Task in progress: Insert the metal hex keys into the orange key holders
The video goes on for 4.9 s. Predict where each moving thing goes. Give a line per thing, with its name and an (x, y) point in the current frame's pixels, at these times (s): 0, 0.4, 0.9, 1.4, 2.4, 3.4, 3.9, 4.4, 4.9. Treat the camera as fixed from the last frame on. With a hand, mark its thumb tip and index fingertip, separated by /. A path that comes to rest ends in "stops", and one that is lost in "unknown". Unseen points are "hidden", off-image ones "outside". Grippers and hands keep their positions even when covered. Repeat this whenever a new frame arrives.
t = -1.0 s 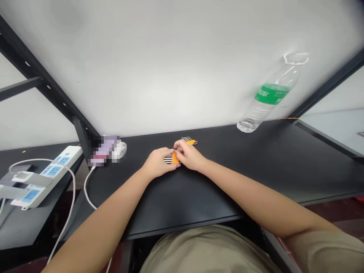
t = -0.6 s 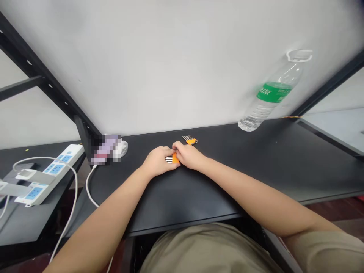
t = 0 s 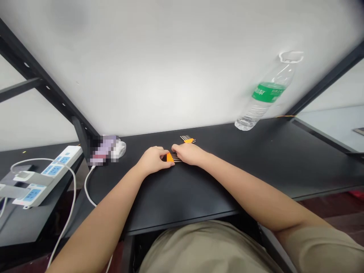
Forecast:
orange hex key holder: (169, 158) (170, 159) (164, 157) (164, 154) (165, 154) (162, 147) (164, 149) (168, 152) (167, 149)
large metal hex key: hidden hidden (177, 160) (177, 160) hidden (175, 150) (176, 150) (170, 157) (165, 154)
left hand: (173, 164)/(166, 163) (172, 165)/(166, 163) (167, 163)/(163, 159) (168, 159)/(164, 157) (170, 160)/(167, 158) (166, 153)/(163, 139) (168, 155)/(164, 141) (172, 158)/(169, 145) (169, 156)/(168, 143)
right hand: (179, 155)/(176, 153) (179, 155)/(176, 155) (180, 151)/(179, 150) (190, 159)/(183, 153) (186, 158)/(182, 156) (182, 150)/(182, 151) (182, 149)/(182, 150) (173, 156)/(174, 152) (181, 157)/(182, 156)

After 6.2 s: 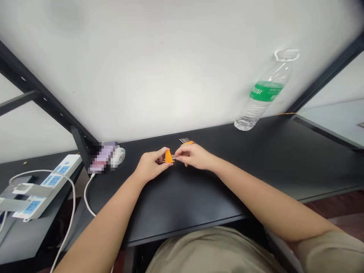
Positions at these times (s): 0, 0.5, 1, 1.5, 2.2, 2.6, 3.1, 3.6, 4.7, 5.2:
right hand: (178, 159)/(176, 160) (186, 160)/(185, 160) (187, 159)/(185, 159) (177, 158)/(178, 158) (185, 159)/(184, 158) (188, 159)/(187, 160) (184, 155)/(183, 157) (183, 154)/(183, 156) (183, 158)/(182, 158) (187, 157)/(186, 158)

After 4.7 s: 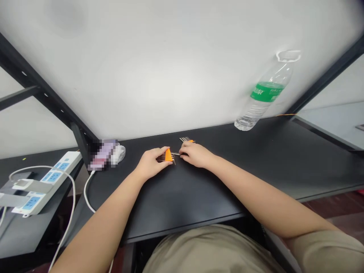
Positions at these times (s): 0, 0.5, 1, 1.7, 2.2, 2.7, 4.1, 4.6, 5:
right hand: (183, 156)/(182, 157) (187, 156)/(186, 157) (187, 156)/(186, 159) (186, 156)/(187, 159) (186, 155)/(184, 159) (176, 154)/(178, 155) (181, 155)/(177, 159) (179, 153)/(178, 153) (187, 159)/(187, 160)

